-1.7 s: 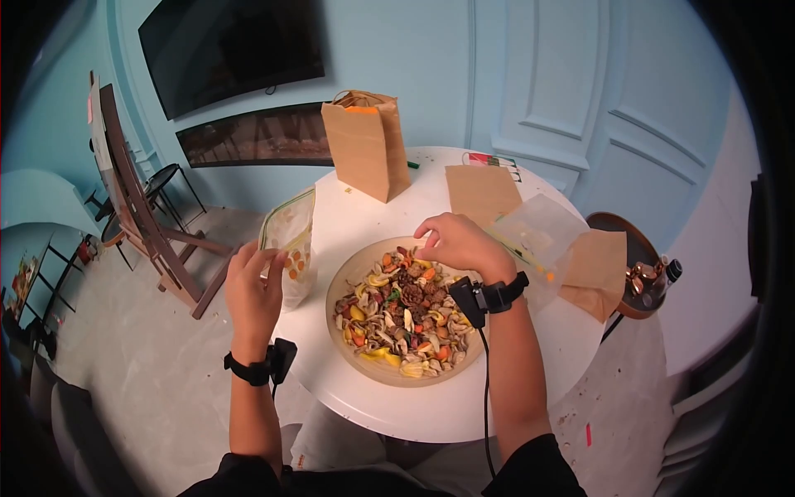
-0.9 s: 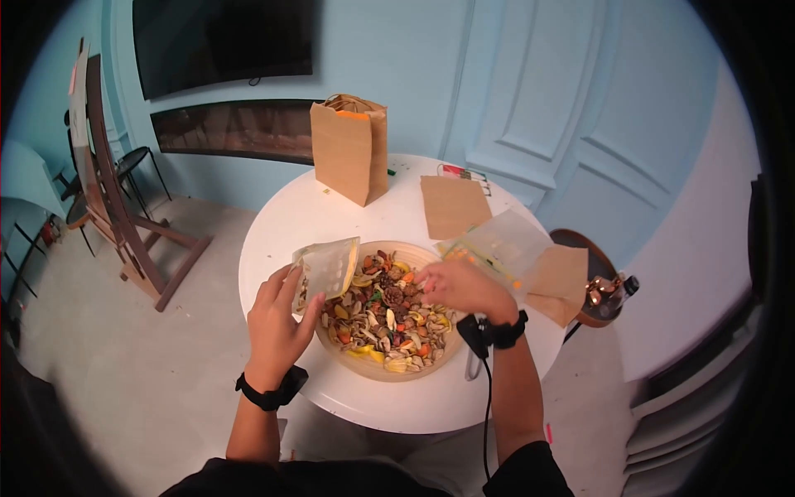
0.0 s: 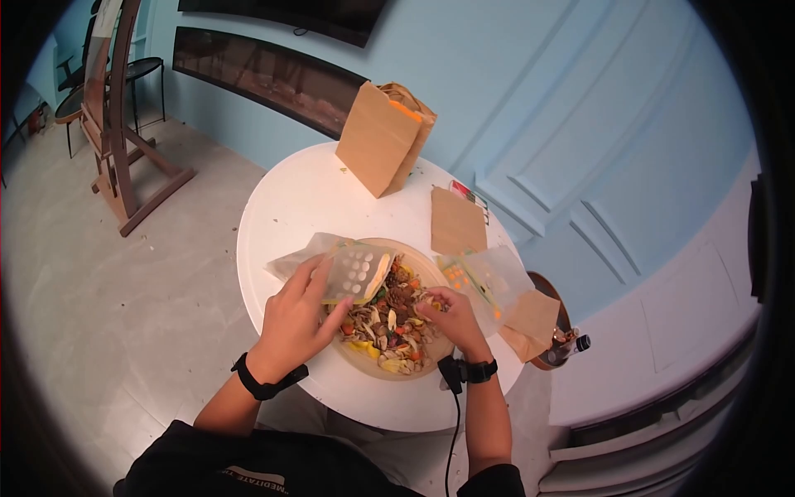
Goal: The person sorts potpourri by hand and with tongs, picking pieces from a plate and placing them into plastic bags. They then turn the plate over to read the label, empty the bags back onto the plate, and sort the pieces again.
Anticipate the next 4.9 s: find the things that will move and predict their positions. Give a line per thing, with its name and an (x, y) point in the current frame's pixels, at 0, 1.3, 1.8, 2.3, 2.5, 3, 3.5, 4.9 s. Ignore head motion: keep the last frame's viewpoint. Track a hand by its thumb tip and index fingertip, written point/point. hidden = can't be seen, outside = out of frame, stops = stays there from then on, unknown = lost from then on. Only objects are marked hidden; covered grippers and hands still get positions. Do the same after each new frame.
pale dried potpourri piece: hidden hidden hidden hidden (394, 306) (388, 281) hidden hidden
left hand: (345, 301)/(330, 259) (361, 312)/(347, 268) (342, 296)/(329, 250) (349, 304)/(333, 261) (350, 306)/(334, 263) (361, 316)/(349, 270) (354, 309)/(341, 266) (334, 305)/(323, 258)
right hand: (419, 305)/(423, 295) (378, 284)/(376, 262) (404, 309)/(406, 294) (389, 316)/(390, 308) (396, 312)/(397, 306) (398, 288)/(392, 280) (423, 304)/(418, 297) (406, 288)/(406, 280)

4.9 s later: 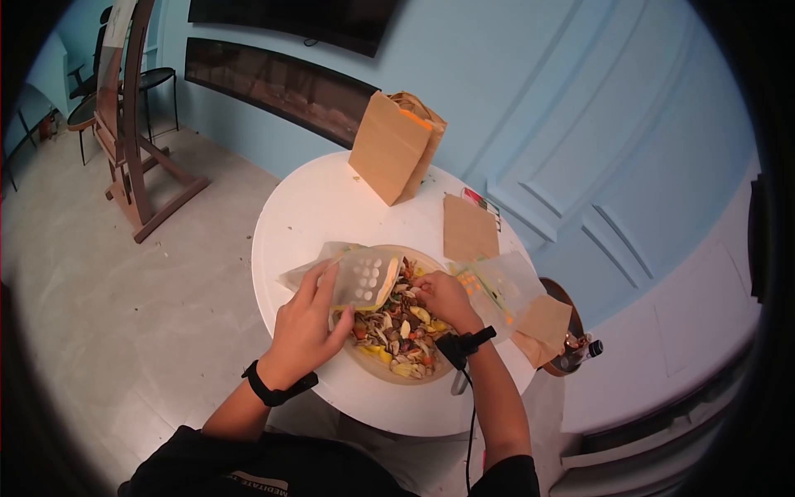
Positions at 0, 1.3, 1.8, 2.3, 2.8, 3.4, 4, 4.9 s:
left hand: (346, 309)/(335, 263) (344, 307)/(327, 259) (348, 309)/(332, 264) (350, 309)/(336, 263) (355, 315)/(341, 267) (364, 318)/(350, 269) (365, 327)/(355, 279) (349, 317)/(334, 271)
right hand: (418, 294)/(417, 286) (396, 299)/(400, 297) (393, 303)/(399, 297) (415, 278)/(410, 281) (405, 286)/(407, 274) (397, 349)/(398, 340) (405, 297)/(406, 292) (389, 352)/(391, 347)

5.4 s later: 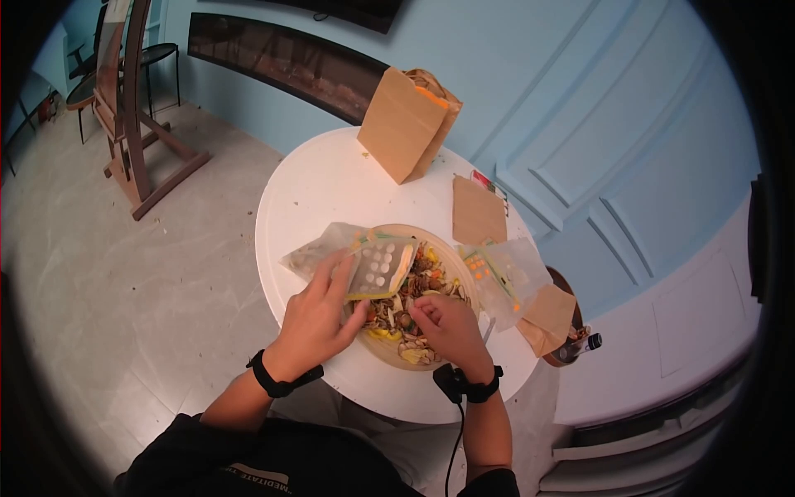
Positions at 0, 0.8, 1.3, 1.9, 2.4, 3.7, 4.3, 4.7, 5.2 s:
pale dried potpourri piece: hidden hidden (408, 303) (406, 278) hidden hidden hidden hidden hidden
left hand: (363, 304)/(350, 255) (357, 300)/(343, 250) (355, 299)/(343, 249) (359, 303)/(346, 252) (359, 299)/(344, 248) (361, 302)/(349, 252) (360, 305)/(350, 255) (350, 294)/(339, 242) (345, 295)/(334, 241)
right hand: (412, 310)/(415, 307) (377, 328)/(376, 319) (411, 307)/(409, 302) (415, 277)/(410, 267) (388, 327)/(387, 313) (421, 304)/(421, 299) (419, 287)/(420, 275) (426, 339)/(428, 328) (369, 322)/(370, 316)

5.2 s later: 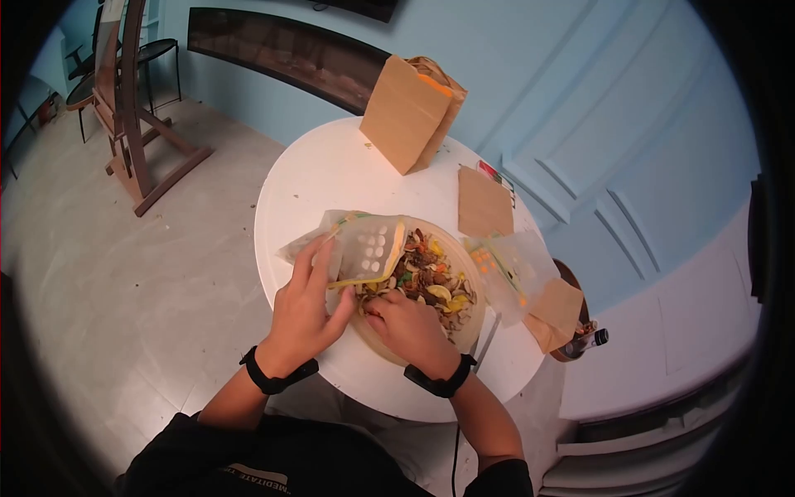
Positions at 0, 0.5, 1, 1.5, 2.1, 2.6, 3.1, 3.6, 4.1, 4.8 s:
translucent zip bag with yellow-green rim: (352, 245) (348, 245) (344, 232) (341, 235) (346, 243) (343, 236) (344, 240) (348, 246) (334, 237) (332, 250)
pale dried potpourri strip: hidden hidden hidden hidden hidden hidden (396, 292) (386, 257) hidden hidden
left hand: (344, 291)/(331, 236) (352, 292)/(339, 243) (338, 279)/(318, 222) (333, 280)/(312, 222) (350, 292)/(334, 237) (337, 283)/(317, 226) (345, 285)/(322, 233) (359, 296)/(345, 241) (331, 283)/(306, 226) (346, 294)/(329, 242)
right hand: (370, 319)/(372, 312) (402, 305)/(403, 304) (409, 266)/(410, 262) (391, 289)/(391, 280) (422, 284)/(420, 266) (400, 286)/(398, 274) (402, 295)/(402, 289) (416, 262)/(412, 254) (374, 301)/(376, 288) (416, 262)/(417, 249)

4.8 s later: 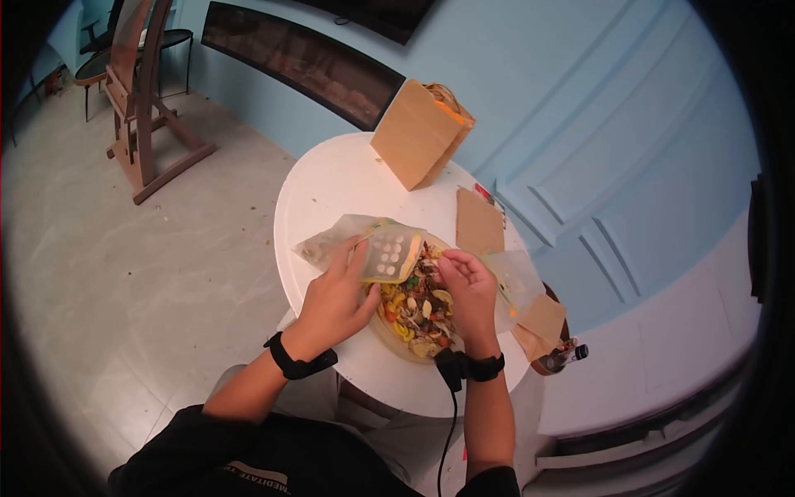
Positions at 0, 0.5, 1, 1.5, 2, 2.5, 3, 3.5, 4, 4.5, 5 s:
translucent zip bag with yellow-green rim: (365, 247) (362, 232) (354, 238) (360, 239) (367, 237) (367, 236) (370, 221) (363, 226) (359, 226) (362, 229) (367, 232)
left hand: (374, 288)/(363, 240) (356, 269)/(343, 219) (348, 276)/(334, 226) (353, 278)/(341, 231) (361, 279)/(354, 230) (365, 280)/(359, 232) (359, 258)/(348, 208) (352, 264)/(339, 213) (352, 265)/(337, 219) (354, 270)/(343, 221) (365, 271)/(358, 223)
right hand: (436, 263)/(435, 253) (387, 293)/(386, 283) (419, 289)/(421, 283) (385, 303)/(384, 298) (413, 288)/(414, 282) (431, 275)/(434, 264) (401, 272)/(404, 261) (393, 262)/(388, 256) (374, 277)/(373, 265) (412, 264)/(406, 259) (417, 236)/(412, 226)

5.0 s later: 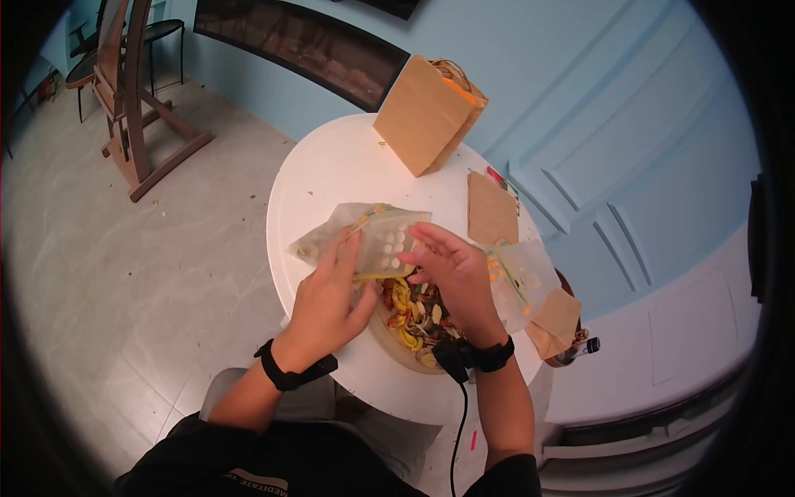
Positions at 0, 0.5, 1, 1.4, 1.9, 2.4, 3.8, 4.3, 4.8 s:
translucent zip bag with yellow-green rim: (366, 239) (358, 223) (354, 224) (354, 227) (354, 228) (364, 234) stops
tan dried potpourri piece: hidden hidden hidden hidden (409, 253) (411, 234) hidden hidden hidden
left hand: (365, 284)/(355, 229) (342, 265)/(325, 210) (341, 268)/(324, 213) (341, 272)/(325, 216) (350, 273)/(331, 220) (367, 280)/(356, 224) (364, 288)/(348, 231) (358, 283)/(343, 230) (358, 284)/(343, 229)
right hand: (426, 243)/(419, 229) (377, 293)/(381, 249) (382, 283)/(385, 266) (389, 279)/(389, 266) (419, 247)/(414, 241) (401, 245)/(401, 229) (431, 246)/(434, 235) (420, 275)/(418, 264) (410, 285)/(412, 275)

